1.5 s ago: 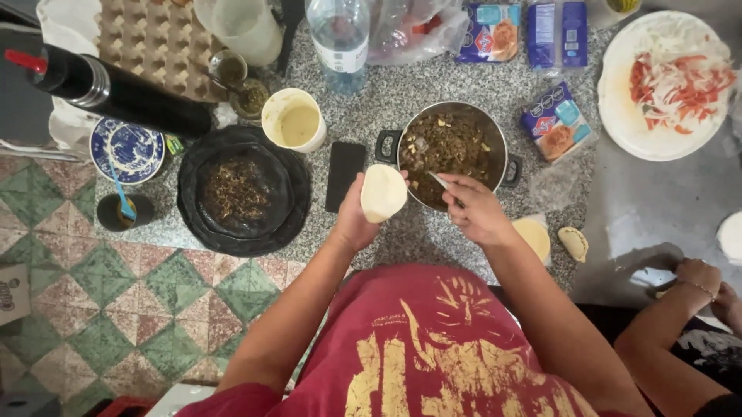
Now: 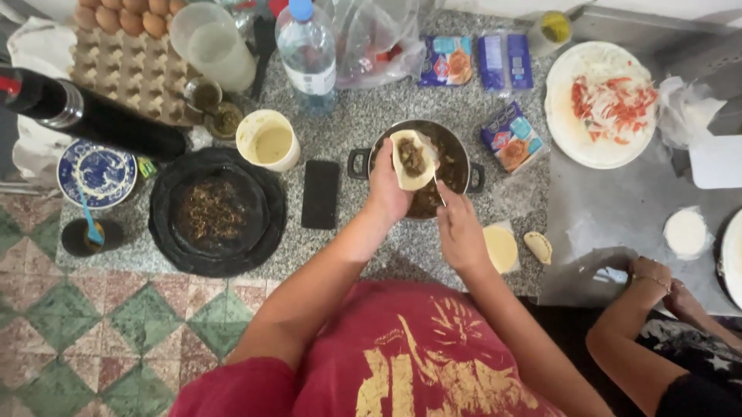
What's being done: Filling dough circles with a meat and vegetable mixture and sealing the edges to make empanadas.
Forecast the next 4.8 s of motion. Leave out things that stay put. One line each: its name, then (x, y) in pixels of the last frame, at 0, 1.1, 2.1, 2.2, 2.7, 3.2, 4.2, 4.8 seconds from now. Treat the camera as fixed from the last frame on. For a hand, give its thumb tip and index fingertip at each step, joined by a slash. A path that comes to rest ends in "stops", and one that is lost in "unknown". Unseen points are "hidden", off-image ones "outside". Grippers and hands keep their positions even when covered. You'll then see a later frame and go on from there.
dough circle / empanada: (413, 160) (392, 199) (442, 201) (442, 203) (427, 212) (424, 218) (427, 225) (425, 228)
metal spoon: (436, 180) hidden (427, 194) stops
left hand: (391, 142)/(413, 138) (364, 170)/(403, 170) (439, 219)/(442, 197) (436, 216)/(441, 197) (414, 204)/(418, 201) (419, 208)/(423, 207) (424, 214)/(424, 208) (425, 215)/(425, 208)
right hand: (441, 209)/(439, 182) (423, 187)/(417, 189) (426, 200)/(435, 195) (425, 200)/(434, 196) (446, 215)/(449, 214) (439, 217)/(442, 214) (426, 223)/(425, 220) (422, 222)/(424, 216)

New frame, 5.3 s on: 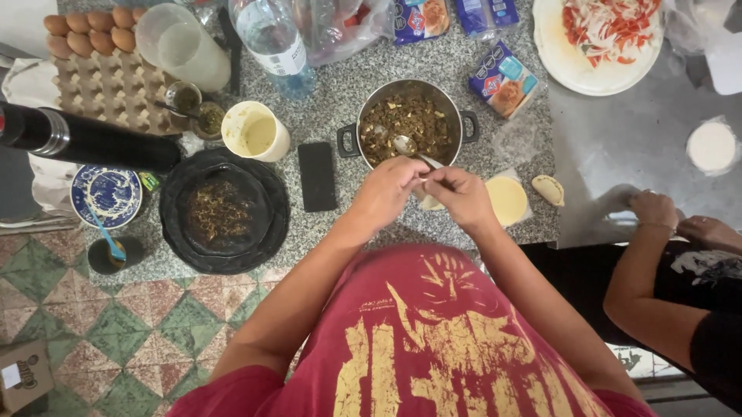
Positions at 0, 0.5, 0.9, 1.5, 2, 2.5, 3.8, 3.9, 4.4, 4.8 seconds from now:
dough circle / empanada: (428, 195) (431, 186) (426, 197) (418, 200) (417, 192) (415, 189) (421, 174) (416, 171) (408, 166) (408, 163)
left hand: (426, 183)/(430, 168) (441, 187)/(432, 164) (431, 195)/(431, 184) (428, 181)/(426, 186) (420, 170)/(425, 172) (413, 165)/(419, 166) (435, 193)/(414, 157) (436, 186)/(410, 155) (423, 183)/(400, 154) (421, 182)/(397, 150)
right hand: (425, 185)/(427, 180) (434, 173)/(435, 166) (433, 177)/(430, 165) (429, 184)/(433, 166) (425, 180)/(433, 170) (419, 184)/(428, 176) (432, 182)/(441, 172) (428, 182)/(434, 176) (421, 180)/(430, 174) (422, 179)/(431, 168)

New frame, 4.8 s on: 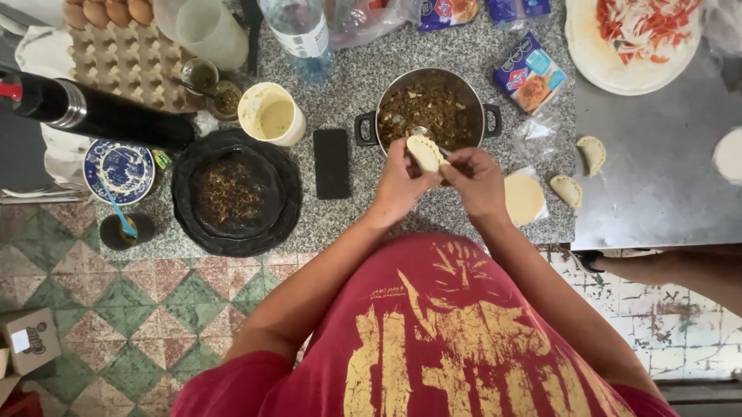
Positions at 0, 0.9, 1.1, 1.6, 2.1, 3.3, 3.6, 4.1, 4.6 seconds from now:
dough circle / empanada: (425, 154) (427, 153) (420, 150) (420, 149) (468, 166) (639, 166) stops
left hand: (438, 175)/(414, 140) (441, 178)/(414, 138) (433, 171)/(406, 136) (432, 173)/(408, 138) (466, 170)/(464, 150) (504, 223)/(505, 211) (506, 220)/(493, 219) (503, 216)/(494, 216) (511, 214)/(514, 208)
right hand: (438, 171)/(448, 161) (441, 168)/(453, 162) (435, 175)/(442, 170) (432, 184)/(440, 169) (482, 184)/(499, 161) (584, 223)/(587, 208) (560, 240)/(561, 223) (545, 245)/(544, 229) (539, 230)/(532, 217)

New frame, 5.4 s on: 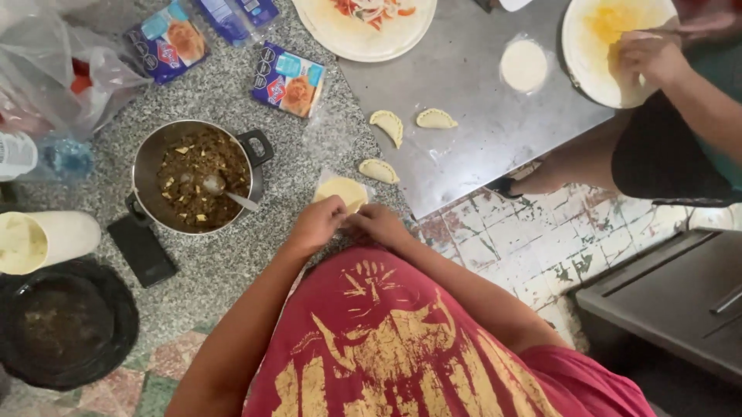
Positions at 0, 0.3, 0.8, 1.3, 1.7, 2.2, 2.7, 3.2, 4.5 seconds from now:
dough circle / empanada: (342, 195) (343, 196) (343, 201) (305, 166) (350, 196) (377, 182) (421, 128) (432, 134) (159, 243)
metal spoon: (231, 195) (231, 195) (231, 195) (231, 195) (231, 195) (231, 195) (231, 195) (231, 195) (239, 178)
clear plastic separator sheet: hidden hidden (367, 196) (301, 147) (357, 187) (372, 164) (347, 146) (340, 134) hidden
left hand: (346, 215)/(345, 213) (350, 220)/(349, 206) (342, 207)/(343, 207) (318, 184)/(310, 186) (363, 170)/(351, 171) (383, 172)/(381, 165) (336, 166)/(335, 166) (330, 157)/(329, 156) (142, 238)/(161, 210)
right hand: (344, 217)/(351, 224) (353, 211)/(357, 219) (357, 224)/(358, 227) (368, 198)/(372, 185) (368, 160)/(342, 172) (390, 157)/(375, 163) (456, 115)/(433, 116) (454, 110)/(444, 115) (245, 183)/(251, 177)

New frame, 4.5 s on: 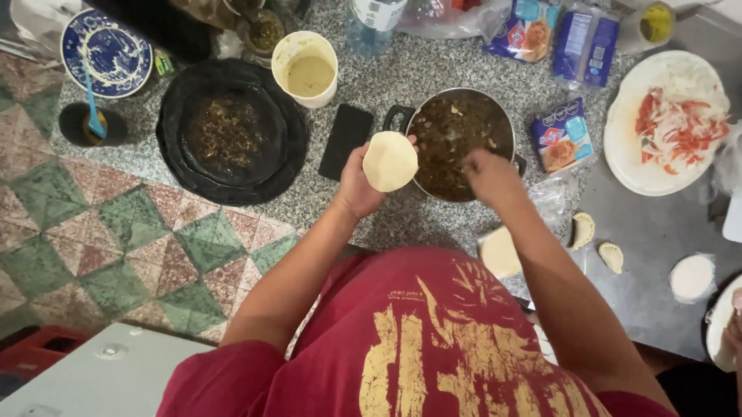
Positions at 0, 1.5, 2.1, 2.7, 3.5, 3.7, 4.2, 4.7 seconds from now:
dough circle / empanada: (390, 161) (447, 133) (400, 145) (390, 159) (418, 145) (424, 137) (434, 130) (435, 135)
metal spoon: (472, 166) (478, 149) (497, 145) (444, 139) (448, 160) (447, 149) (462, 145) (469, 153)
left hand: (370, 140)/(401, 133) (425, 111)/(448, 107) (373, 125)/(400, 117) (367, 137)/(393, 131) (398, 116)/(424, 111) (402, 111)/(430, 102) (409, 105)/(442, 98) (411, 111)/(443, 105)
right hand: (465, 170)/(465, 166) (488, 181)/(485, 162) (503, 161)/(498, 149) (452, 142)/(452, 134) (455, 190)/(453, 171) (457, 191)/(453, 172) (468, 188)/(465, 167) (481, 190)/(475, 172)

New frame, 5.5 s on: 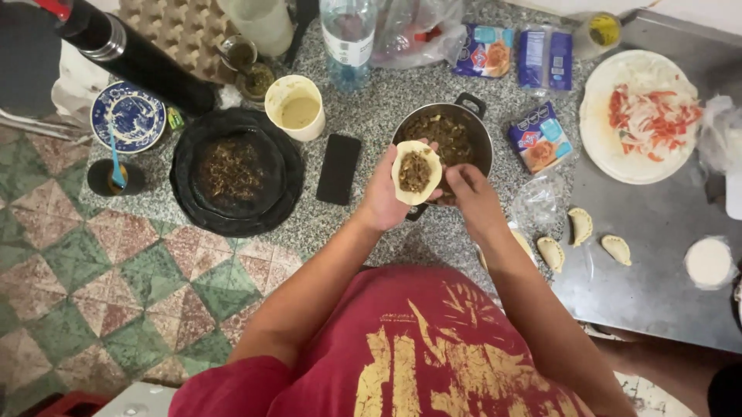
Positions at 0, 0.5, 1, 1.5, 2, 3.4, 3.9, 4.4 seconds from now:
dough circle / empanada: (416, 171) (440, 186) (464, 191) (479, 198) (469, 205) (511, 242) (531, 255) (549, 259)
left hand: (393, 146)/(425, 141) (437, 158)/(434, 159) (457, 179)/(467, 171) (472, 196)/(482, 184) (462, 194)/(474, 190) (514, 230)/(516, 227) (526, 241)/(530, 236) (551, 248)/(554, 241)
right hand: (450, 167)/(444, 167) (459, 183)/(457, 184) (464, 193)/(472, 192) (473, 195)/(477, 188) (490, 210)/(490, 209) (526, 230)/(517, 228) (540, 250)/(536, 244) (553, 253)/(552, 254)

